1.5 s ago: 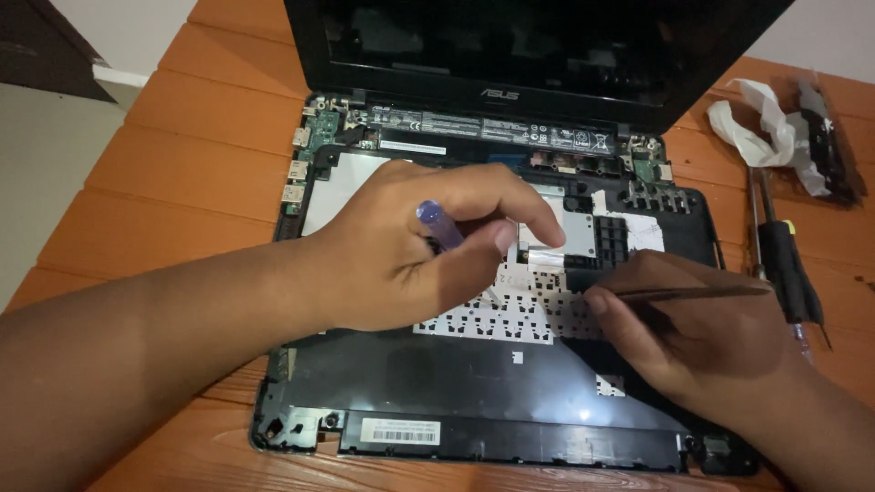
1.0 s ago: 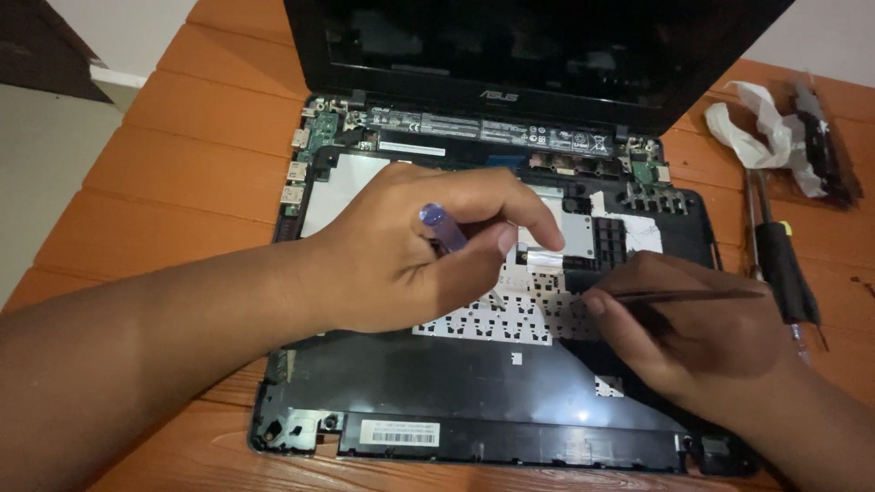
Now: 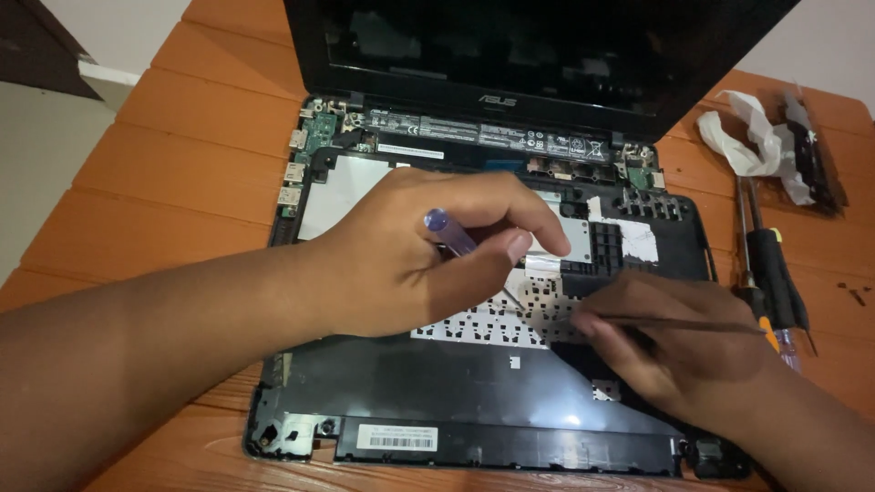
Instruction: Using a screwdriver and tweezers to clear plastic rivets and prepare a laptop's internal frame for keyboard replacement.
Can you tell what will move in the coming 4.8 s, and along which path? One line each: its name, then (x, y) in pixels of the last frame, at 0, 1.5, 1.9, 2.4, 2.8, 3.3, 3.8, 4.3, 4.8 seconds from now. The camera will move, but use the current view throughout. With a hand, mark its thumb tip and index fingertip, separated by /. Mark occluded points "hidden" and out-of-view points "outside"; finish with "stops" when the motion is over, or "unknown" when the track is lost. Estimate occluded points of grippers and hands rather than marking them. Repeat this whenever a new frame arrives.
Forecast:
purple-handled screwdriver: (463, 246) (474, 257) (476, 262) (473, 257) (472, 252) (475, 253) stops
long metal tweezers: (659, 323) (677, 318) (679, 320) (664, 323) (663, 343) (663, 346) (669, 339) stops
left hand: (526, 239)/(560, 250) (527, 255)/(565, 267) (533, 267)/(568, 265) (529, 253)/(566, 260) (524, 246)/(564, 257) (522, 248)/(564, 257) (521, 247)/(562, 260) (518, 246)/(563, 262) (522, 256)/(566, 264)
right hand: (587, 323)/(580, 325) (593, 318)/(586, 303) (592, 322)/(585, 304) (591, 322)/(581, 316) (585, 341)/(574, 323) (577, 343)/(574, 319) (586, 338)/(574, 309) stops

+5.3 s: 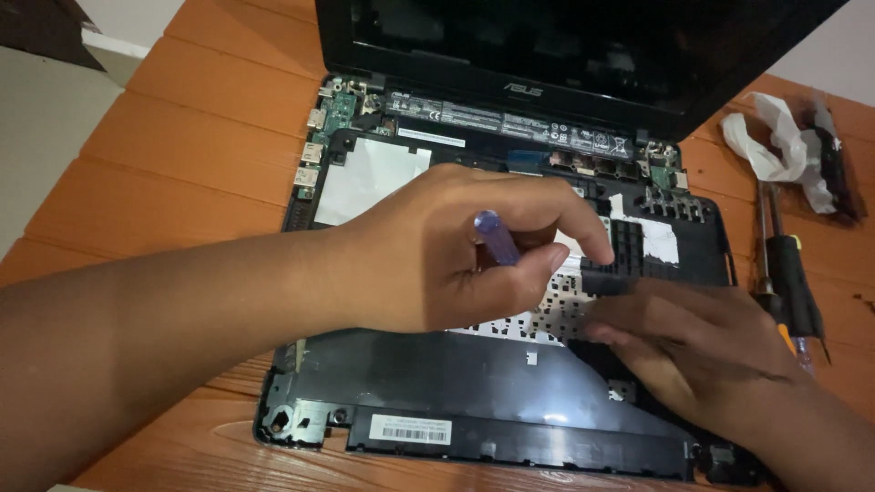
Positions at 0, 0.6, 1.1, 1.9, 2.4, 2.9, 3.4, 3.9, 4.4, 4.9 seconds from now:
purple-handled screwdriver: (506, 254) (497, 222) (487, 215) (489, 219) (489, 222) (491, 223) (491, 226) (496, 224) (502, 226) (502, 230)
long metal tweezers: (686, 350) (690, 341) (697, 339) (699, 338) (697, 337) (694, 338) (706, 311) (690, 307) stops
left hand: (558, 252)/(601, 263) (540, 217)/(592, 228) (514, 210)/(580, 216) (521, 212)/(583, 228) (522, 215)/(581, 234) (531, 214)/(584, 234) (540, 223)/(589, 239) (553, 217)/(593, 231) (557, 227)/(591, 238) (553, 228)/(590, 240)
right hand: (602, 336)/(588, 326) (600, 332)/(594, 313) (602, 332)/(596, 309) (604, 330)/(599, 306) (603, 330)/(599, 307) (601, 330)/(597, 305) (618, 302)/(615, 299) (610, 302)/(608, 299) stops

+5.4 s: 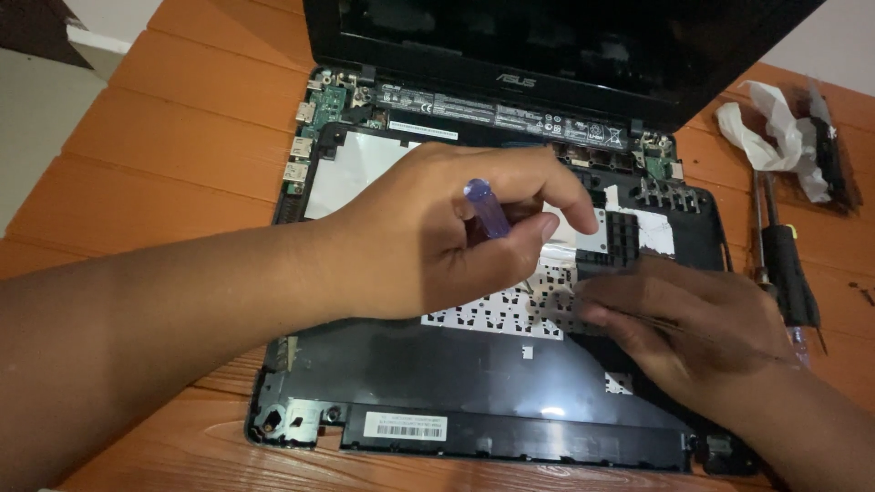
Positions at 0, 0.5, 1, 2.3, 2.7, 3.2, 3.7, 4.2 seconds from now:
long metal tweezers: (684, 333) (672, 338) (670, 336) (665, 358) (672, 348) (671, 342) (673, 346) (660, 356)
left hand: (550, 225)/(584, 235) (549, 223)/(585, 237) (555, 225)/(589, 238) (560, 234)/(594, 246) (549, 216)/(591, 230) (543, 214)/(589, 229) (545, 218)/(588, 237) (521, 215)/(582, 229)
right hand: (590, 316)/(583, 297) (575, 320)/(567, 296) (576, 323)/(569, 295) (571, 334)/(564, 304) (571, 334)/(569, 305) (574, 330)/(567, 307) (576, 330)/(571, 308) (585, 345)/(558, 321)

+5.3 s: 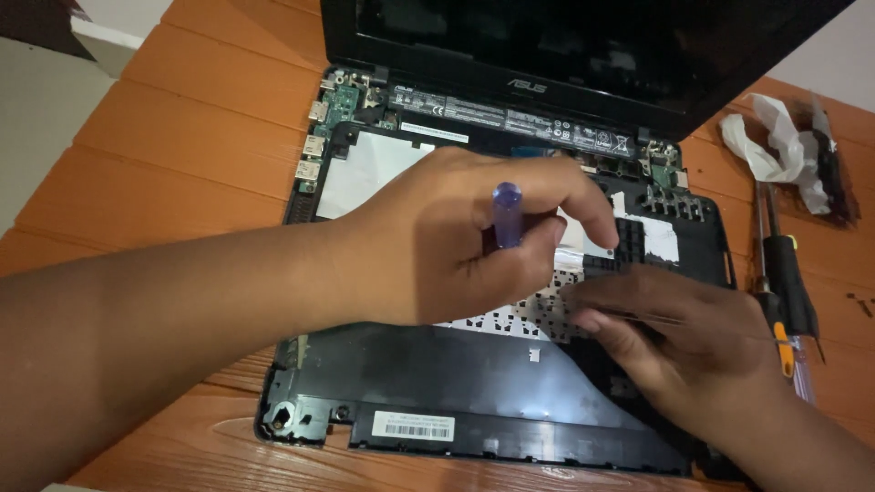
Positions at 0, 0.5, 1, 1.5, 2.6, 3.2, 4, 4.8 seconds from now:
purple-handled screwdriver: (509, 239) (508, 227) (514, 242) (513, 238) (507, 232) (509, 238) (503, 215) (487, 166)
long metal tweezers: (667, 320) (682, 335) (682, 336) (671, 343) (676, 356) (684, 350) (690, 339) (708, 294)
left hand: (548, 226)/(602, 244) (553, 220)/(602, 238) (561, 236)/(606, 250) (565, 233)/(608, 249) (556, 224)/(605, 243) (553, 231)/(604, 248) (548, 210)/(600, 234) (539, 160)/(575, 183)
right hand: (582, 321)/(573, 304) (585, 331)/(573, 317) (585, 330)/(573, 320) (582, 338)/(568, 318) (573, 347)/(561, 325) (581, 343)/(565, 323) (591, 335)/(581, 317) (620, 295)/(610, 294)

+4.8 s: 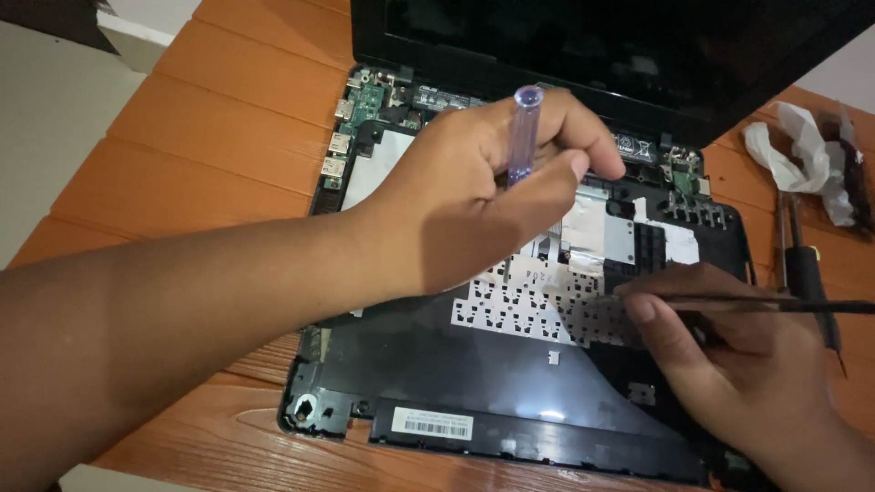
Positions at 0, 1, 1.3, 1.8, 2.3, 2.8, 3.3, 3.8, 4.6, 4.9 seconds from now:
purple-handled screwdriver: (520, 167) (531, 177) (529, 175) (532, 180) (532, 187) (535, 190) (540, 211) (541, 214) (549, 234) (547, 233)
long metal tweezers: (733, 302) (731, 305) (736, 308) (730, 308) (731, 299) (717, 301) (718, 309) (711, 322) (670, 347) (676, 357)
left hand: (574, 162)/(607, 186) (594, 170)/(612, 187) (601, 168)/(611, 186) (609, 178)/(612, 191) (609, 182)/(614, 197) (620, 188)/(623, 203) (620, 216)/(625, 223) (622, 216)/(627, 225) (626, 253)/(631, 238) (623, 247)/(625, 234)
right hand: (641, 300)/(631, 299) (635, 302)/(621, 300) (633, 304)/(621, 298) (636, 300)/(627, 292) (633, 291)/(629, 288) (622, 296)/(619, 281) (624, 304)/(616, 284) (614, 314)/(608, 302) (590, 335)/(581, 308) (587, 343)/(570, 304)

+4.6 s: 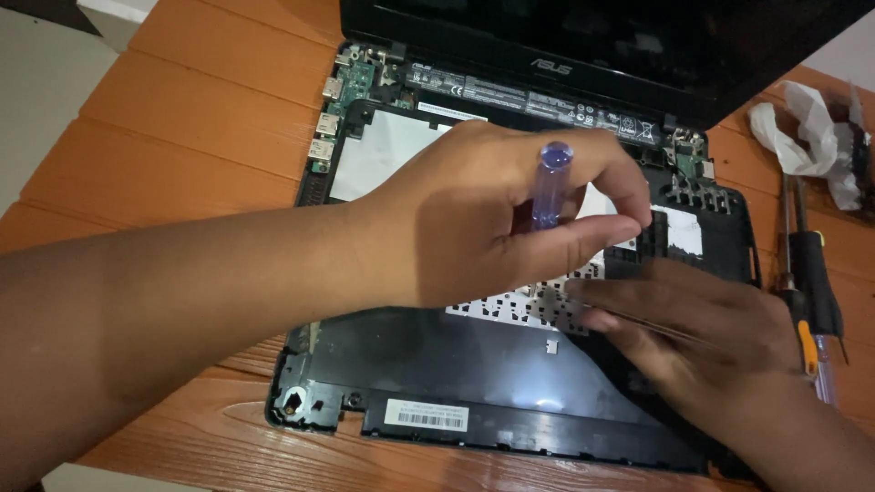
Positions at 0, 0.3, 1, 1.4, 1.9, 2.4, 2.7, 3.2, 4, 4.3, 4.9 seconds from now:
purple-handled screwdriver: (545, 216) (544, 215) (544, 218) (543, 210) (543, 216) (545, 227) (546, 224) (544, 217) (551, 239) stops
long metal tweezers: (670, 333) (676, 343) (676, 352) (693, 361) (685, 361) (692, 364) (691, 362) (689, 362) (706, 361) (721, 332) hidden
left hand: (627, 235)/(632, 219) (623, 228)/(626, 215) (622, 234)/(627, 218) (627, 221)/(629, 214) (626, 231)/(631, 221) (624, 246)/(636, 227) (625, 243)/(636, 224) (628, 235)/(633, 225) (629, 269)/(644, 246) (627, 275)/(651, 254) (626, 272)/(646, 253)
right hand: (588, 321)/(578, 294) (584, 329)/(567, 289) (587, 328)/(575, 297) (595, 330)/(574, 312) (583, 335)/(564, 311) (596, 335)/(577, 315) (590, 338)/(569, 311) (585, 339)/(565, 314) (600, 331)/(585, 313) (626, 318)/(618, 319) (604, 348)/(608, 342)

